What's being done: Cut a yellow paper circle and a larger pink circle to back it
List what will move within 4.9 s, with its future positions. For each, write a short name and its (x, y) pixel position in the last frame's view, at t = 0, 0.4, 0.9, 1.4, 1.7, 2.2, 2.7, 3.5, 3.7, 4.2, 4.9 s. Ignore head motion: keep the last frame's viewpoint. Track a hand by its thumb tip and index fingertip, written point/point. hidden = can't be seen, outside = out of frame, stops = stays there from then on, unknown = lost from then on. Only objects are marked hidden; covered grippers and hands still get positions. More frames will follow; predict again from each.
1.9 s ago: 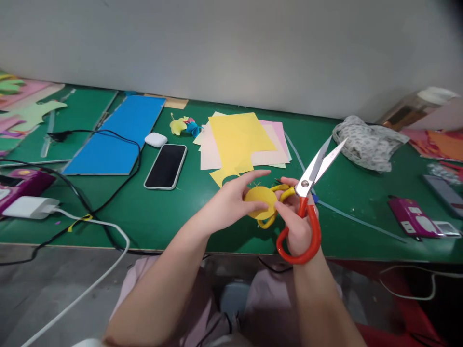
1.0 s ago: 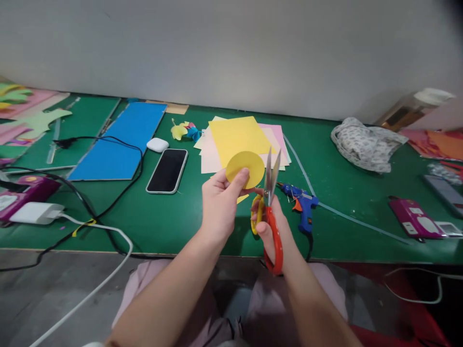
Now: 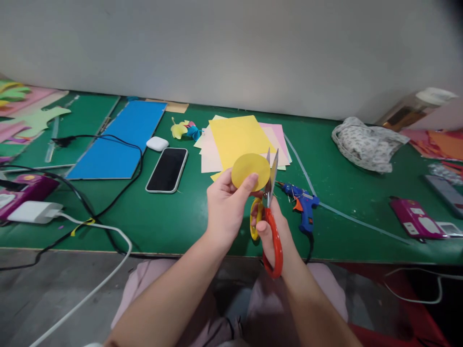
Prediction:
yellow paper circle: (251, 172) (250, 171) (248, 170) (243, 169) (241, 168) (236, 166) (242, 167) stops
left hand: (259, 175)/(254, 170) (258, 174)/(252, 169) (255, 173)/(249, 165) (251, 171)/(246, 162) (248, 171)/(244, 163) (245, 169)/(241, 165) (249, 168)/(246, 166) (255, 173)/(250, 168) stops
right hand: (260, 223)/(252, 196) (260, 220)/(251, 197) (260, 221)/(250, 202) (257, 222)/(250, 204) (256, 223)/(249, 205) (256, 225)/(248, 200) unknown

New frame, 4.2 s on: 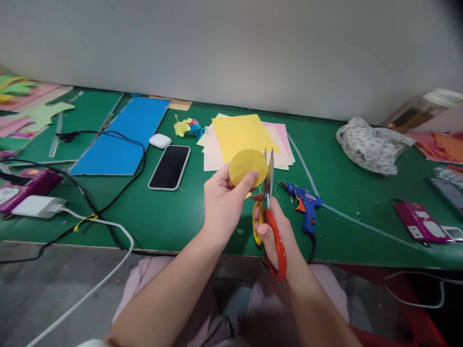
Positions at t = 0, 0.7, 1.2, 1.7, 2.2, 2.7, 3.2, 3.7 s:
yellow paper circle: (248, 168) (248, 168) (247, 168) (246, 168) (258, 183) (270, 189) (252, 177) (259, 172)
scissors with red and yellow handles: (268, 207) (268, 207) (268, 207) (271, 205) (298, 200) (305, 193) (294, 164) (294, 174)
left hand: (260, 171)/(254, 167) (260, 172)/(254, 167) (258, 170)/(252, 165) (258, 171)/(251, 164) (252, 186)/(274, 183) (257, 185)/(273, 171) (253, 173)/(247, 172) (257, 170)/(252, 168)
right hand: (260, 225)/(251, 202) (259, 222)/(252, 203) (261, 222)/(252, 204) (266, 223)/(255, 200) (277, 202)/(278, 188) (280, 196)/(287, 181) (268, 176)/(271, 159) (265, 180)/(274, 161)

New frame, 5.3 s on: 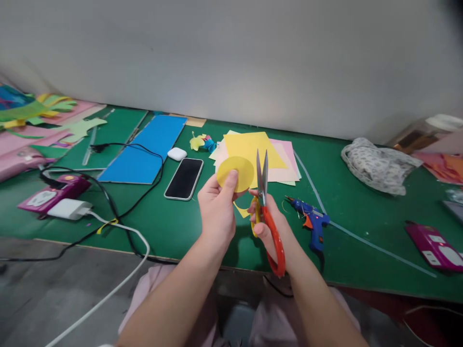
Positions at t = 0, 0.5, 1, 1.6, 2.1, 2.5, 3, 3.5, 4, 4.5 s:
yellow paper circle: (236, 173) (253, 184) (266, 195) (264, 194) (240, 174) stops
scissors with red and yellow handles: (263, 206) (293, 198) (295, 195) (292, 196) (270, 203) (265, 208) (265, 208) (264, 209) (265, 209) hidden
left hand: (239, 172)/(237, 171) (261, 186)/(246, 159) (264, 192)/(252, 166) (270, 193)/(264, 178) (249, 177)/(245, 172) stops
right hand: (258, 228)/(250, 191) (274, 199)/(276, 184) (275, 201)/(280, 184) (271, 201)/(279, 185) (261, 228)/(256, 190) (259, 236)/(250, 194) (259, 232)/(250, 197) (259, 235)/(249, 199) (257, 231)/(250, 202) unknown

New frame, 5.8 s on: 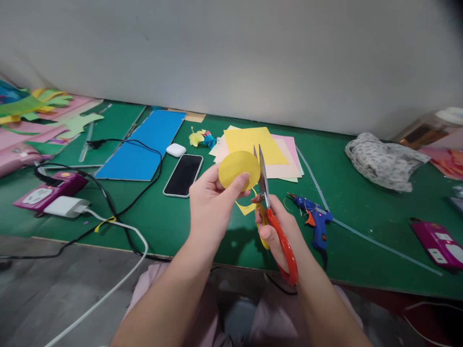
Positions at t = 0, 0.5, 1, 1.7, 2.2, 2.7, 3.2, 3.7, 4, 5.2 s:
yellow paper circle: (239, 171) (236, 170) (234, 169) (231, 169) (230, 168) (228, 167) (232, 169) (238, 172) stops
left hand: (250, 174)/(243, 166) (248, 174)/(240, 161) (244, 174)/(234, 155) (241, 173)/(228, 147) (241, 171)/(225, 145) (236, 171)/(221, 143) (241, 173)/(229, 151) (245, 178)/(237, 160) stops

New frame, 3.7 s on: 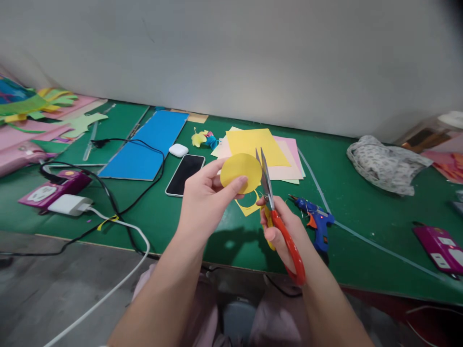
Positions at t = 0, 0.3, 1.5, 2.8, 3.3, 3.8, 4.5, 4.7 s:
yellow paper circle: (241, 173) (241, 174) (240, 173) (265, 209) (269, 190) (245, 172) (250, 175) (250, 175)
scissors with red and yellow handles: (271, 210) (271, 210) (271, 210) (299, 191) (301, 190) (277, 206) (278, 210) (276, 211)
left hand: (248, 179)/(241, 161) (248, 178)/(242, 161) (248, 178)/(241, 161) (264, 212)/(266, 177) (277, 191)/(274, 190) (253, 176)/(249, 171) (258, 179)/(254, 175) (258, 178)/(254, 175)
right hand: (265, 232)/(256, 207) (266, 233)/(256, 208) (263, 231)/(257, 208) (272, 203)/(280, 196) (276, 198)/(280, 193) (266, 220)/(262, 207) (267, 223)/(261, 213) (264, 225)/(260, 214)

